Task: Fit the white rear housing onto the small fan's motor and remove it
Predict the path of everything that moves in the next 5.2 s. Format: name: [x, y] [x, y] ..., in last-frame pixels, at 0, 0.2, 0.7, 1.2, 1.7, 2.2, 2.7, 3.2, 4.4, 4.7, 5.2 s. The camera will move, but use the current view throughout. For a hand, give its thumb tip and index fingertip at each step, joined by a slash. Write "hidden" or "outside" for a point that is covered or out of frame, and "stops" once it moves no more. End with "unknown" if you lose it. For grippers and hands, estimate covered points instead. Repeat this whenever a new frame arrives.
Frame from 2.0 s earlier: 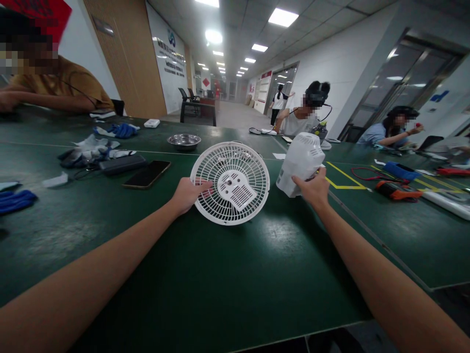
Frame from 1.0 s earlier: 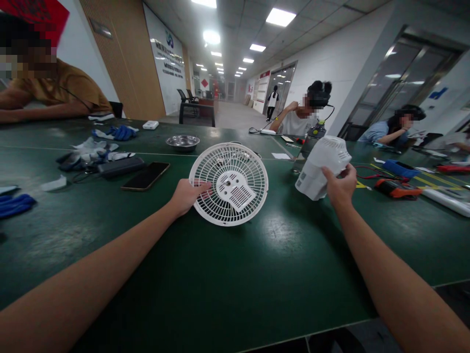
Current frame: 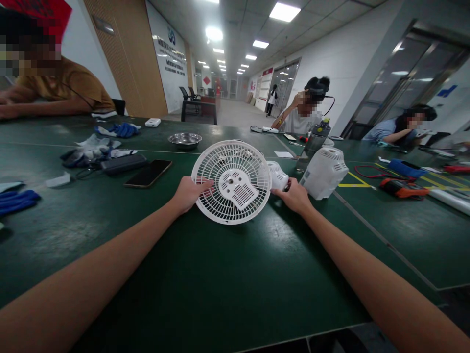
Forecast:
white fan grille with motor: [231, 182] [232, 182] [233, 182] [249, 177] [233, 200] [232, 203] [232, 203] [232, 210] [232, 218] [232, 218] [233, 213]
white rear motor housing: [277, 177] [278, 178] [273, 177] [273, 177] [273, 177] [273, 177] [268, 172] [245, 172] [239, 186] stops
left hand: [215, 182]/[213, 180] [215, 182]/[213, 180] [214, 179]/[213, 182] [199, 163]/[212, 180] [217, 180]/[223, 182] [216, 184]/[220, 185] [214, 181]/[215, 176] [217, 187]/[226, 176] [232, 204]/[233, 184] [232, 204]/[234, 184] [228, 194]/[234, 174]
right hand: [272, 188]/[285, 181] [273, 191]/[287, 183] [256, 187]/[244, 194] [273, 180]/[272, 169] [251, 203]/[260, 178] [276, 183]/[284, 163] [283, 172]/[273, 177] [255, 195]/[266, 167] [249, 202]/[252, 174] [250, 203]/[252, 174] [246, 213]/[254, 173]

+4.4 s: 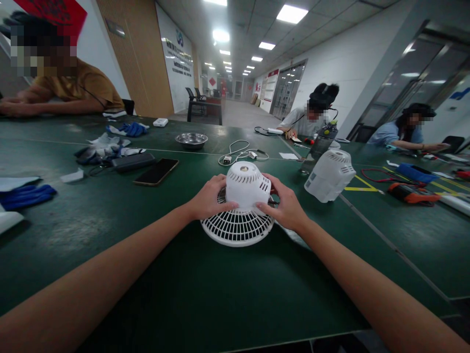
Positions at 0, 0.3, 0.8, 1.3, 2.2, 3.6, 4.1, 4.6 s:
white fan grille with motor: [237, 218] [237, 218] [239, 213] [241, 217] [239, 206] [247, 189] [241, 186] [241, 186]
white rear motor housing: [248, 186] [247, 187] [249, 189] [247, 189] [256, 184] hidden [295, 182] [295, 182]
left hand: [238, 204]/[239, 184] [238, 204]/[240, 184] [235, 194]/[240, 175] [242, 214]/[241, 165] [217, 174]/[221, 171] [227, 181]/[225, 184] [223, 181]/[221, 181] [222, 181]/[220, 181]
right hand: [255, 203]/[259, 174] [256, 204]/[258, 175] [252, 213]/[260, 174] [256, 215]/[256, 172] [279, 197]/[271, 168] unknown

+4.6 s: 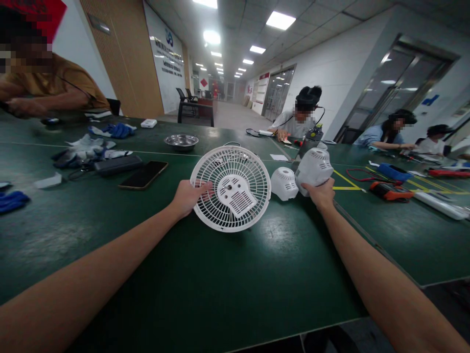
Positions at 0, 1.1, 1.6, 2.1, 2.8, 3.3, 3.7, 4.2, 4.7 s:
white fan grille with motor: [231, 188] [231, 188] [232, 188] [231, 188] [231, 189] [228, 184] [228, 194] [227, 206] [228, 208]
white rear motor housing: [284, 183] [301, 183] [308, 187] [309, 187] hidden hidden hidden hidden hidden
white rear motor housing: [316, 166] [324, 154] [334, 160] [338, 156] [273, 181] [268, 180] stops
left hand: [212, 183]/[210, 183] [212, 184]/[210, 183] [212, 184]/[211, 183] [212, 184]/[211, 183] [212, 184]/[211, 183] [207, 178]/[207, 183] [194, 165]/[208, 182] [209, 182]/[217, 186] [212, 185]/[219, 186]
right hand: [302, 184]/[323, 178] [306, 175]/[328, 169] [322, 170]/[343, 166] [325, 170]/[352, 161] [267, 193]/[279, 183] [251, 189]/[239, 196] unknown

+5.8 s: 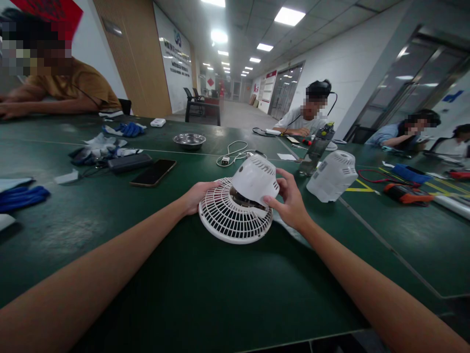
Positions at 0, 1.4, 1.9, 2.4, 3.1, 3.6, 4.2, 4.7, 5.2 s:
white fan grille with motor: [236, 210] [236, 226] [236, 225] [236, 224] [240, 219] [240, 221] [241, 222] [239, 215] [238, 209]
white rear motor housing: [256, 178] [248, 193] [247, 192] [248, 192] [248, 192] [248, 196] [248, 195] [252, 191] [256, 187]
left hand: [221, 185]/[228, 186] [238, 210]/[241, 193] [237, 208]/[241, 190] [238, 211]/[243, 188] [245, 222]/[238, 163] [242, 221]/[244, 172] [241, 220]/[244, 174] [238, 200]/[236, 166] [219, 179]/[224, 180]
right hand: [262, 200]/[273, 171] [250, 210]/[256, 182] [250, 209]/[255, 182] [251, 212]/[256, 181] [260, 219]/[258, 174] [259, 220]/[255, 177] [260, 220]/[255, 177] [267, 211]/[262, 172] [266, 206]/[270, 168]

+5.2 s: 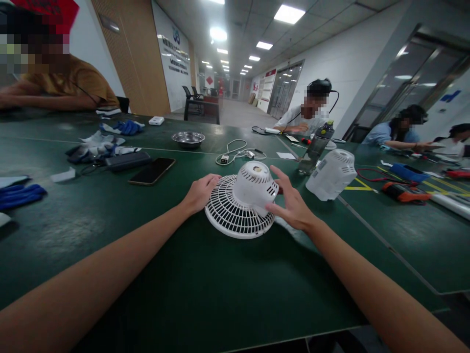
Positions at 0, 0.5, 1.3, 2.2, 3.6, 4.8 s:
white fan grille with motor: [238, 207] [246, 191] [246, 187] [240, 186] stops
white rear motor housing: [256, 184] [271, 169] [284, 175] [292, 181] [317, 187] [317, 185]
white rear motor housing with QR label: [339, 167] [339, 167] [339, 167] [334, 165] [347, 158] hidden
left hand: [218, 176]/[223, 178] [209, 168]/[218, 166] [224, 179]/[223, 181] stops
right hand: [266, 204]/[270, 165] [271, 189]/[285, 164] [281, 182]/[291, 166] [316, 184]/[343, 175] [331, 173]/[356, 166] unknown

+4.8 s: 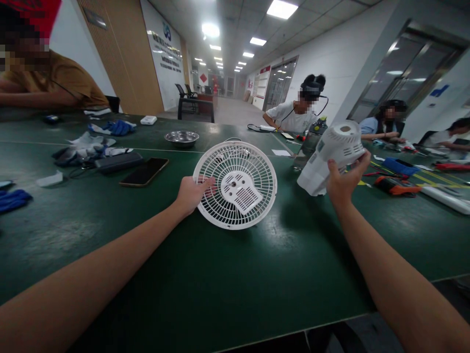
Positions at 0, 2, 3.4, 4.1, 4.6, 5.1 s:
white fan grille with motor: [235, 184] [240, 180] [231, 204] [231, 209] [231, 213] [229, 224]
white rear motor housing with QR label: hidden hidden [268, 176] [248, 176] [244, 183] [241, 190]
left hand: [215, 180]/[214, 181] [212, 174]/[213, 180] [216, 183]/[221, 183] [215, 182]/[218, 181] [229, 197]/[232, 179] [233, 209]/[235, 188]

